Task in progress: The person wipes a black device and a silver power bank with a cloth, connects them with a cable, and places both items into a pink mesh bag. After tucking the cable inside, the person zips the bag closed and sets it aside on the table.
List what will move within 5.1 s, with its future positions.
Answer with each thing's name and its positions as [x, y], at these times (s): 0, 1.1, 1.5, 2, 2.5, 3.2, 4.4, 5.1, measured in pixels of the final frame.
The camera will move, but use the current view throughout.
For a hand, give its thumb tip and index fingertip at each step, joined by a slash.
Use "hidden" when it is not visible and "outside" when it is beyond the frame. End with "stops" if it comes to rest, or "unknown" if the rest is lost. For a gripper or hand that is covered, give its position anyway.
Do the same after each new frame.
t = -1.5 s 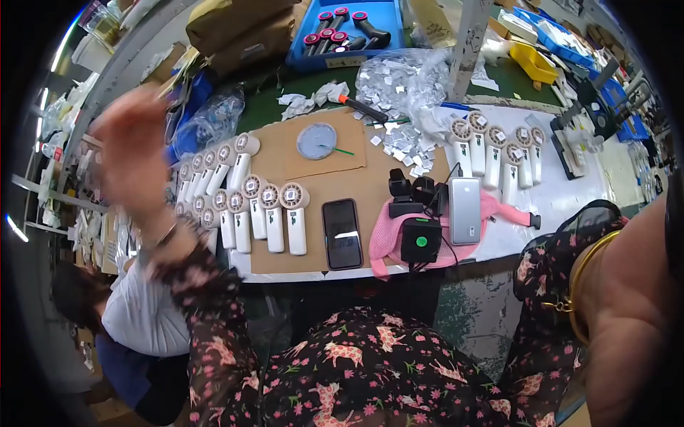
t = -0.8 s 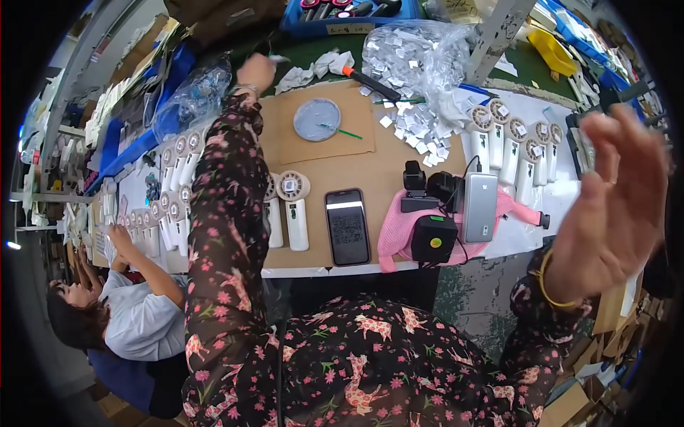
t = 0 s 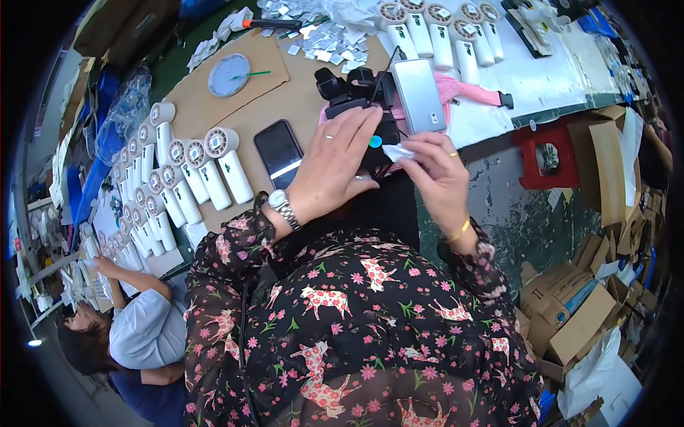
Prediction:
small white cloth: [397, 153] [400, 138] [398, 131] [403, 147] [397, 168] [394, 135] [224, 11] [231, 29]
left hand: [373, 173]/[379, 115] [374, 163]/[380, 111] [374, 162]/[381, 110] [373, 159]/[377, 107] [374, 157]/[376, 105] [376, 162]/[378, 109] [390, 174]/[391, 112] [368, 166]/[360, 102]
right hand: [406, 156]/[405, 146] [406, 146]/[405, 139] [402, 134]/[401, 128] [409, 149]/[408, 141] [406, 163]/[407, 155] [403, 144]/[401, 133] [234, 0]/outside [445, 105]/[452, 91]

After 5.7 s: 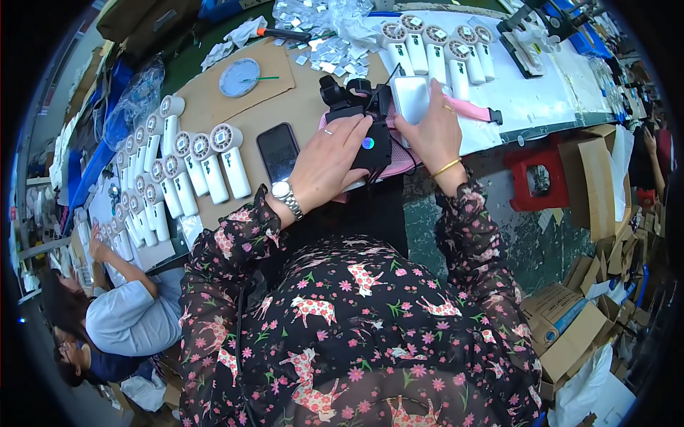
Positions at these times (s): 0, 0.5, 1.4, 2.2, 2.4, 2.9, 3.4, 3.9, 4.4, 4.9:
silver power bank: [413, 105] [427, 132] [422, 101] [423, 131] [410, 138] [417, 145] [412, 124] [401, 119] [396, 96] [391, 99]
black module with strap and cable: [369, 95] [369, 95] [370, 98] [392, 90] [415, 93] [429, 108] [442, 123] [445, 131] [472, 164] [465, 148]
left hand: [362, 170]/[370, 118] [362, 143]/[356, 96] [353, 98]/[351, 82] [396, 75]/[396, 66] [410, 79]/[414, 70] [429, 114]/[440, 98] [432, 125]/[401, 85] [415, 101]/[398, 86] [391, 85]/[390, 70] [371, 91]/[369, 74]
right hand: [399, 114]/[436, 81] [424, 133]/[451, 122] [413, 114]/[446, 88] [428, 158]/[442, 98] [416, 155]/[435, 95] [413, 133]/[420, 107] [421, 125]/[416, 112] [437, 130]/[422, 122] [456, 166]/[444, 149] [444, 160]/[446, 147]

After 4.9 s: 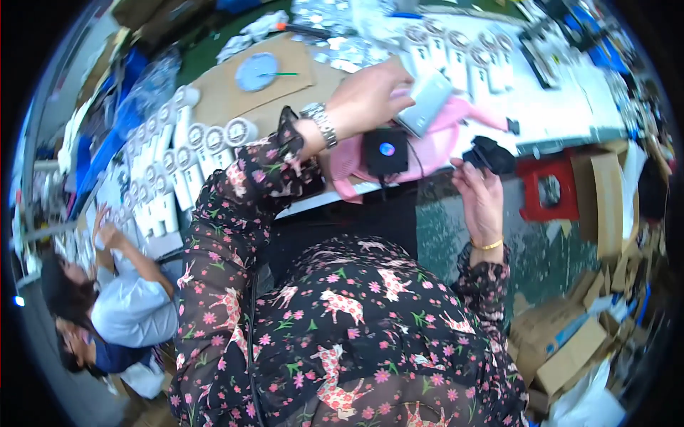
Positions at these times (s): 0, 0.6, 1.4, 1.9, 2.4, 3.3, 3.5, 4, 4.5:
black module with strap and cable: [489, 156] [503, 162] [481, 155] [475, 161] [485, 158] [482, 150] stops
crumpled white cloth: [234, 46] [246, 46] [441, 180] [440, 183] [435, 194] [436, 193] [431, 195] [423, 206] [430, 197]
left hand: [401, 93]/[399, 75] [234, 44]/[235, 43] [435, 180]/[434, 172] [436, 186]/[432, 182] [430, 201]/[423, 194] [432, 199]/[428, 195] [430, 197]/[427, 191] [424, 204]/[420, 199] [427, 200]/[426, 193]
right hand: [469, 167]/[470, 153] [486, 175]/[486, 163] [465, 173]/[465, 162] [452, 180]/[462, 161] [454, 177]/[463, 158] [459, 170]/[470, 152] [453, 173]/[465, 154] [451, 175]/[459, 156] [454, 169]/[460, 152]

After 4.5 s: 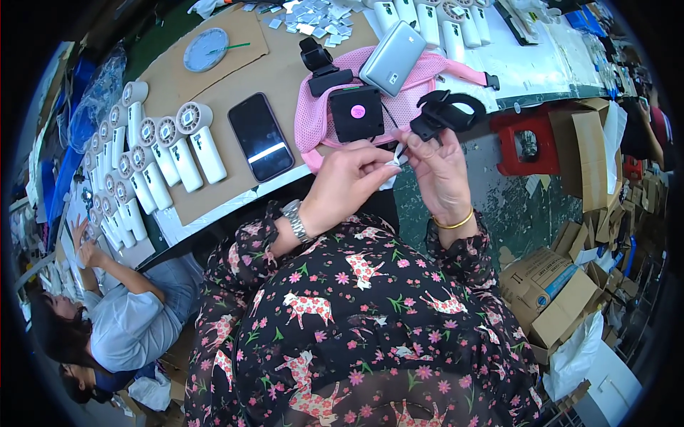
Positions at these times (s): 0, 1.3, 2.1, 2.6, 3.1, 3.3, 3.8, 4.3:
black module with strap and cable: [447, 114] [452, 134] [444, 123] [447, 122] [459, 110] [474, 102] [473, 97] [464, 82]
crumpled white cloth: [391, 169] [372, 163] [361, 159] [375, 184] [385, 168] [374, 173] [391, 162] [360, 180]
left hand: [388, 172]/[386, 164] [368, 145]/[377, 142] [363, 152]/[367, 148] [383, 177]/[381, 171] [379, 179]/[376, 178] [376, 179]/[370, 175] [392, 165]/[384, 161] [367, 176]/[362, 173]
right hand: [416, 136]/[422, 115] [417, 164]/[411, 130] [413, 150]/[408, 121] [411, 141]/[419, 119] [426, 128]/[437, 110] [443, 118]/[450, 99] [438, 107]/[444, 88] [432, 105]/[445, 79]

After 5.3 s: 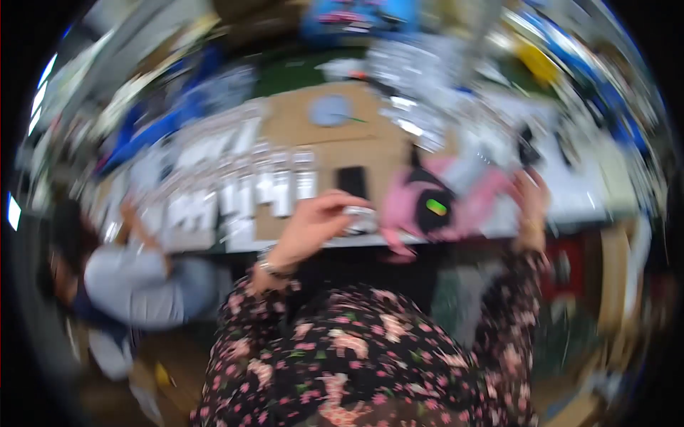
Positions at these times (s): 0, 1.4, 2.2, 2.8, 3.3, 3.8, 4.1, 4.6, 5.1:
black module with strap and cable: [527, 147] [527, 169] stops
black box with round light: [433, 209] [433, 209] [433, 209] [433, 209] [449, 216] [446, 213] [448, 215] [441, 227] [437, 226]
crumpled white cloth: [359, 220] [353, 192] [486, 235] [423, 250] [471, 226] [460, 214] [462, 215] [465, 216] [464, 206]
left hand: [358, 216]/[366, 207] [340, 185]/[344, 175] [385, 177]/[390, 170] [413, 251]/[419, 242] [452, 238]/[466, 224] [441, 240]/[451, 229] [453, 223]/[459, 212] [462, 203]/[461, 199] [459, 201]/[456, 198]
right hand: [520, 171]/[525, 168] [516, 199]/[528, 194] [491, 239]/[496, 227] [464, 270]/[464, 262] [481, 231]/[484, 223] [461, 217]/[465, 208] [465, 216]/[466, 208] [469, 216]/[468, 207] [468, 209]/[468, 203]

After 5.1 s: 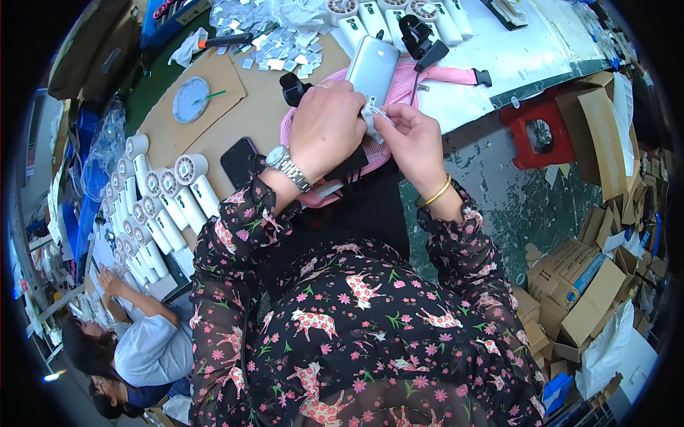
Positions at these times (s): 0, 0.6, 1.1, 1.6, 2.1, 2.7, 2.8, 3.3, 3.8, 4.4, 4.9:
black box with round light: [348, 158] hidden hidden hidden [348, 156] [348, 155] [346, 155] [347, 156] [327, 146] stops
crumpled white cloth: [372, 117] [393, 140] [381, 134] [378, 129] [405, 157] [390, 142] [395, 155] [392, 146] [402, 167] [339, 219] [276, 195]
left hand: [358, 117]/[355, 115] [363, 120]/[360, 117] [360, 117]/[357, 117] [360, 114]/[356, 111] [357, 113]/[354, 112] [358, 111]/[352, 112] [357, 111]/[351, 111] [359, 110]/[352, 110] [389, 179]/[410, 151] [339, 221]/[321, 204] [266, 196]/[259, 187]
right hand: [377, 119]/[375, 111] [389, 136]/[391, 131] [383, 125]/[388, 120] [379, 122]/[383, 116] [414, 152]/[414, 144] [388, 146]/[392, 133] [395, 161]/[398, 148] [399, 146]/[400, 134] [400, 167]/[392, 159] [344, 224]/[320, 217] [294, 201]/[277, 198]

